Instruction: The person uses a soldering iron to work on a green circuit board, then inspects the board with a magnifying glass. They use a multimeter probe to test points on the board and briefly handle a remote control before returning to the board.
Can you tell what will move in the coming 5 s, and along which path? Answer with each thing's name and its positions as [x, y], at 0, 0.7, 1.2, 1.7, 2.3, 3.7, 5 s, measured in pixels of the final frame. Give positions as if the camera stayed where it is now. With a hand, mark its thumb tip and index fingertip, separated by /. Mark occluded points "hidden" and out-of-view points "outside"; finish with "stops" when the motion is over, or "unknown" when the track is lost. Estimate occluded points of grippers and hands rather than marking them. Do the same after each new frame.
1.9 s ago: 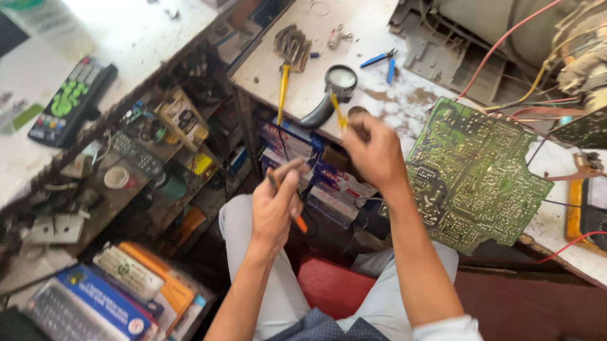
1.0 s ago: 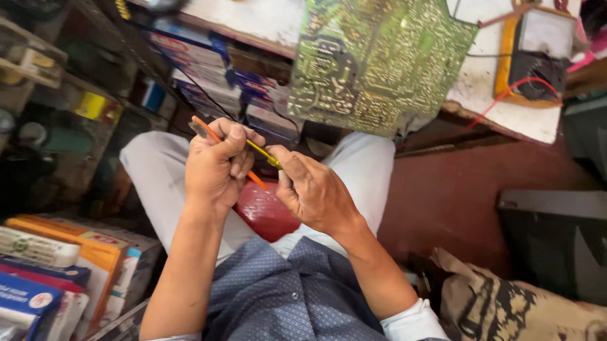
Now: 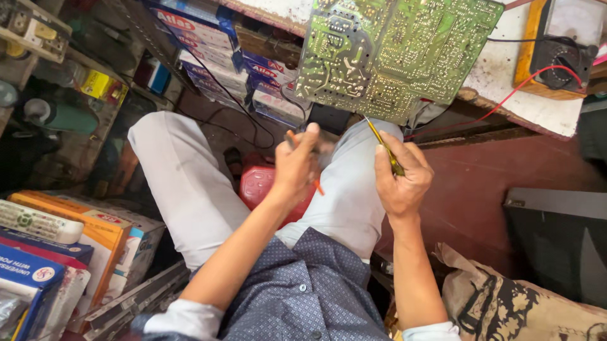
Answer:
yellow screwdriver: [386, 150] [372, 134] [372, 135] [371, 134] [378, 139] [380, 137] [409, 155]
orange-handled small brush: [305, 165] [335, 155] [333, 153] [332, 152] [332, 151] [339, 149] [346, 153]
left hand: [313, 127]/[318, 146] [343, 121]/[355, 116] [343, 120]/[354, 118] [344, 120]/[354, 117] [342, 119]/[352, 118] [350, 115]/[358, 119] [355, 116]/[368, 124]
right hand: [381, 148]/[384, 134] [368, 138]/[372, 122] [368, 139]/[371, 123] [368, 139]/[370, 122] [376, 144]/[380, 130] [379, 141]/[382, 127] [402, 154]/[410, 142]

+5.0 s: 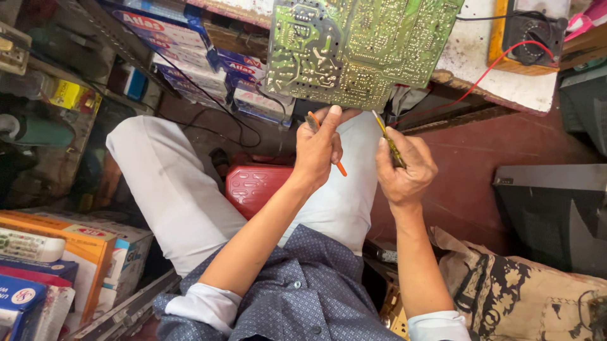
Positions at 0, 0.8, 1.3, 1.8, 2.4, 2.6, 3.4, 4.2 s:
yellow screwdriver: [390, 142] [383, 130] [383, 129] [386, 137] [357, 129] [359, 130] [351, 127] [349, 122]
left hand: [333, 106]/[347, 113] [336, 104]/[348, 120] [337, 104]/[349, 118] [327, 107]/[339, 110] [321, 104]/[327, 105] [322, 104]/[327, 105] [322, 105]/[329, 107] [326, 103]/[330, 110]
right hand: [383, 141]/[390, 129] [380, 135]/[385, 121] [380, 134]/[385, 120] [379, 135]/[385, 122] [353, 133]/[358, 118] [354, 133]/[359, 119] [347, 132]/[351, 118] [346, 126]/[347, 110]

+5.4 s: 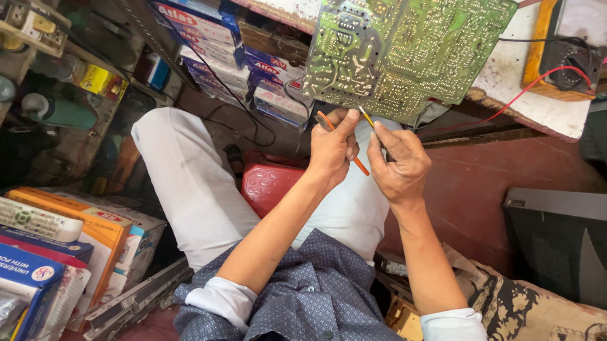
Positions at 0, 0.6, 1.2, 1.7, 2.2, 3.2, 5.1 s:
yellow screwdriver: [377, 134] [375, 134] [383, 137] [383, 141] [383, 147] [380, 171] [352, 166]
orange-handled small brush: [342, 144] [342, 144] [338, 143] [338, 141] [328, 151] outside outside
left hand: [353, 111]/[356, 119] [353, 111]/[356, 118] [350, 113]/[351, 107] [350, 111]/[348, 108] [332, 127]/[327, 116] outside outside
right hand: [372, 137]/[377, 123] [371, 137]/[375, 122] [378, 141]/[385, 127] [378, 142]/[385, 128] [379, 146]/[385, 137] [371, 170]/[378, 159] [339, 165]/[346, 154]

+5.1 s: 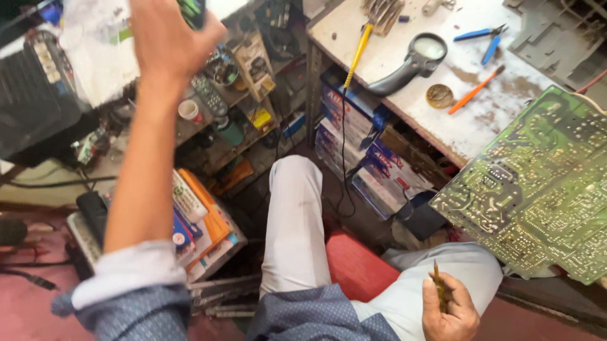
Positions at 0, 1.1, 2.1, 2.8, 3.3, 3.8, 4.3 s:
yellow screwdriver: [440, 287] outside [482, 306] [455, 268] [449, 255] [453, 257] [456, 262]
black remote with green buttons: [193, 9] [408, 303] [409, 296] [400, 281] [392, 280] [392, 279] [396, 282]
left hand: [227, 27]/outside [414, 266]/[427, 290] [413, 258]/[430, 281] [398, 245]/[419, 263] [390, 243]/[413, 260] [390, 243]/[411, 263] [394, 245]/[415, 265]
right hand: [428, 280]/[438, 272] [482, 340]/[482, 336] [477, 311]/[487, 300] [460, 254]/[457, 245] [465, 245]/[458, 238] [461, 239]/[457, 244] [465, 245]/[460, 240]

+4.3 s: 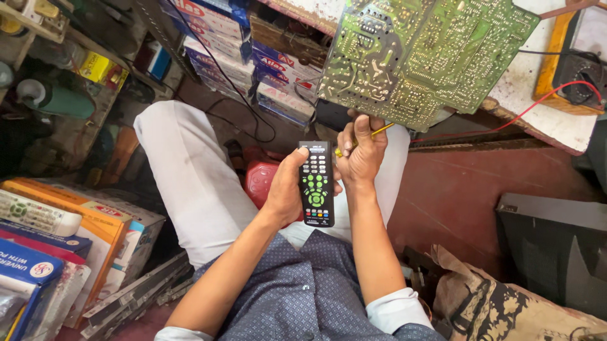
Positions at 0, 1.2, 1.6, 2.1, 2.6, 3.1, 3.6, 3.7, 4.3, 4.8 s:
yellow screwdriver: [364, 139] [360, 137] [360, 136] [363, 129] [354, 135] [353, 136] [358, 138] [359, 142] [415, 182] [354, 190]
black remote with green buttons: [317, 184] [304, 183] [266, 155] outside outside hidden hidden hidden hidden hidden
left hand: [302, 150]/[329, 159] [289, 150]/[315, 160] [235, 118]/[268, 127] outside outside outside [301, 138]/[301, 141] [313, 138]/[316, 143] [347, 117]/[355, 112] [340, 125]/[340, 106]
right hand: [366, 119]/[362, 116] [360, 115]/[355, 115] [365, 109]/[358, 114] [367, 107]/[360, 109] [356, 110]/[351, 117] [352, 107]/[347, 116] [357, 113]/[355, 112] [357, 117]/[358, 114] [409, 173]/[418, 158] [286, 171]/[285, 156]

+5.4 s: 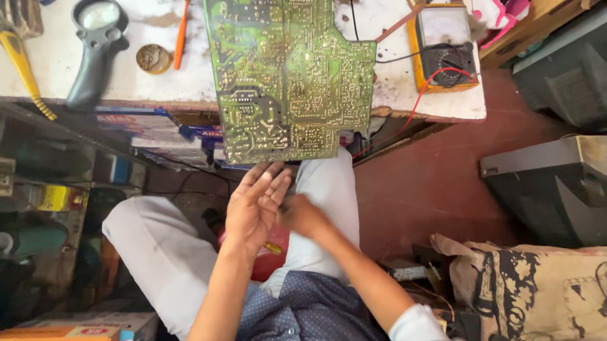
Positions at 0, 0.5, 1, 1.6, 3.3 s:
red multimeter probe: hidden hidden [390, 193] [486, 156] [333, 109]
left hand: [266, 177]/[269, 160] [249, 194]/[255, 184] [189, 177]/[190, 172] [198, 163]/[195, 160] unknown
right hand: [281, 211]/[275, 200] [363, 142]/[368, 134] [377, 183]/[384, 191] [482, 148]/[480, 153] [332, 111]/[337, 102]

